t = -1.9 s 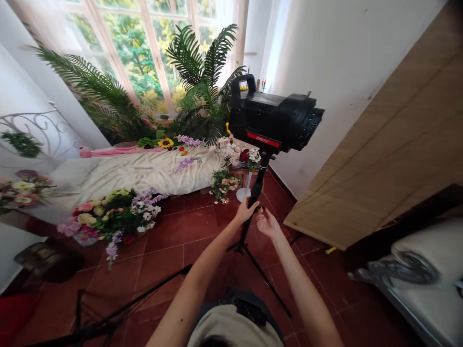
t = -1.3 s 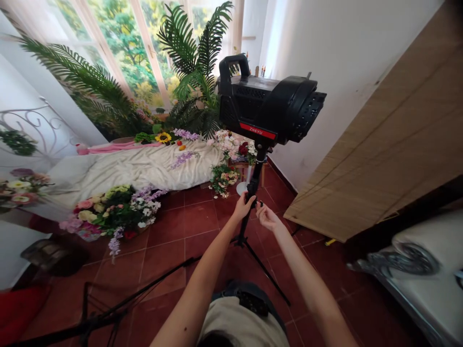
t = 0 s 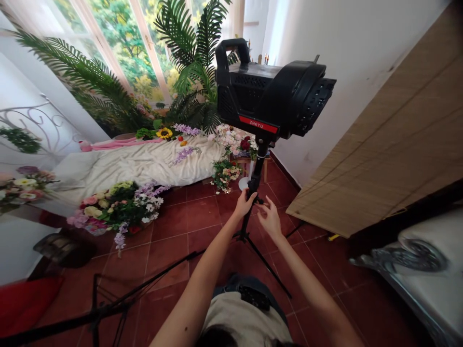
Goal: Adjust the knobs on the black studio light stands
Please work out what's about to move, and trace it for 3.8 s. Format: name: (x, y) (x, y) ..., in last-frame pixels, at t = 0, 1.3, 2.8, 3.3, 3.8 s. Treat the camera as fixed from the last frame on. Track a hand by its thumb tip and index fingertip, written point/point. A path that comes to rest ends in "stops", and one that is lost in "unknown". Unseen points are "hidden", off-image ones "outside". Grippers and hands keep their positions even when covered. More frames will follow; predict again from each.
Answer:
black light stand with boxy LED head: (255, 180) (258, 168) (262, 156) (260, 160) (260, 160)
right hand: (259, 211)/(257, 205) (246, 177)/(255, 166) (265, 196)/(266, 195) (257, 203)/(262, 205) (252, 206)/(254, 211)

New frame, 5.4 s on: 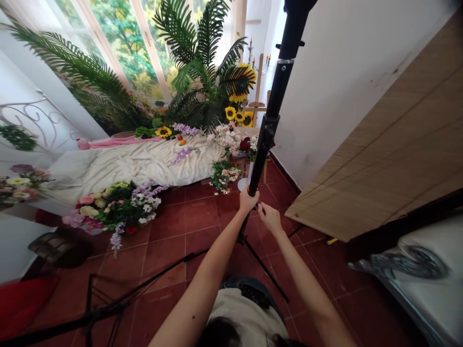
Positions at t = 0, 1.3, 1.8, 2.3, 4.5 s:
black light stand with boxy LED head: (259, 166) (259, 171) (216, 227) (156, 307) hidden
left hand: (258, 192)/(256, 189) (224, 247)/(224, 247) outside outside outside

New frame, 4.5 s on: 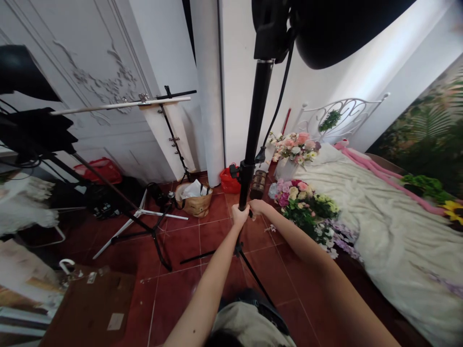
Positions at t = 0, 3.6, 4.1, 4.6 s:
black light stand with dome lamp: (246, 178) (246, 188) (244, 196) (244, 198)
left hand: (249, 205)/(247, 211) (248, 217)/(245, 213) unknown
right hand: (255, 221)/(249, 210) (237, 196)/(237, 189) (237, 209)/(237, 203) (240, 225)/(247, 207)

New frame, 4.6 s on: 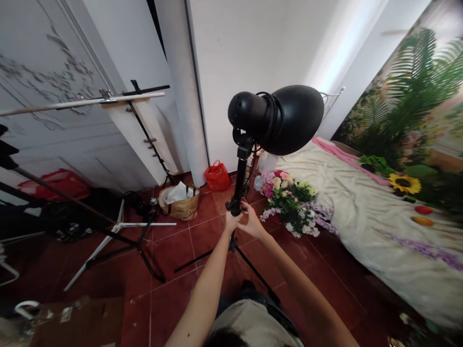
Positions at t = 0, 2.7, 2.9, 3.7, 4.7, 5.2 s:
black light stand with dome lamp: (237, 196) (231, 197) (232, 194) (235, 199) (250, 234) hidden
right hand: (237, 224)/(242, 204) (243, 208)/(243, 209) (246, 212)/(242, 207) (242, 205)/(247, 212) (289, 331)/(286, 329) outside

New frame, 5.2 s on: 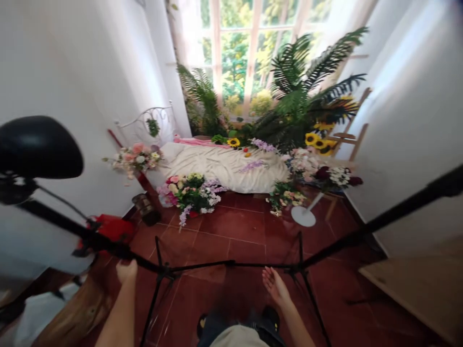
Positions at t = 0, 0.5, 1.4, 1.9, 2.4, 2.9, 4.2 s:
black light stand with boxy LED head: (362, 234) (362, 234) (414, 196) (407, 198) (411, 198) (437, 200) (401, 213)
black light stand with dome lamp: (220, 284) outside stops
right hand: (270, 269)/(268, 269) (382, 252)/(378, 252) (404, 242)/(407, 242) (395, 249)/(391, 245) (407, 238)/(400, 242) outside (391, 212)/(396, 214)

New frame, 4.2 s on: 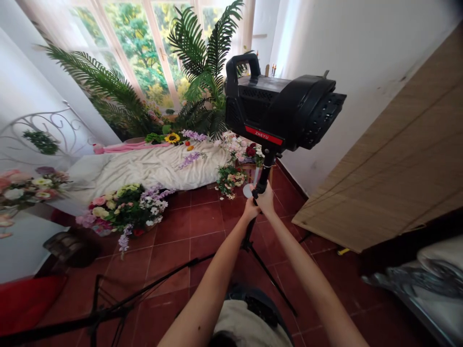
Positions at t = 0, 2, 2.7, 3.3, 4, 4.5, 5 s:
black light stand with boxy LED head: (262, 183) (261, 186) (260, 187) (262, 190) (260, 196) (260, 196) hidden
left hand: (267, 203)/(262, 201) (266, 199)/(263, 203) (266, 199)/(263, 202) (269, 200)/(265, 200) (215, 276)/(212, 280) unknown
right hand: (251, 186)/(258, 185) (268, 209)/(268, 215) (268, 212)/(269, 212) (270, 208)/(269, 215) (267, 211)/(268, 217) unknown

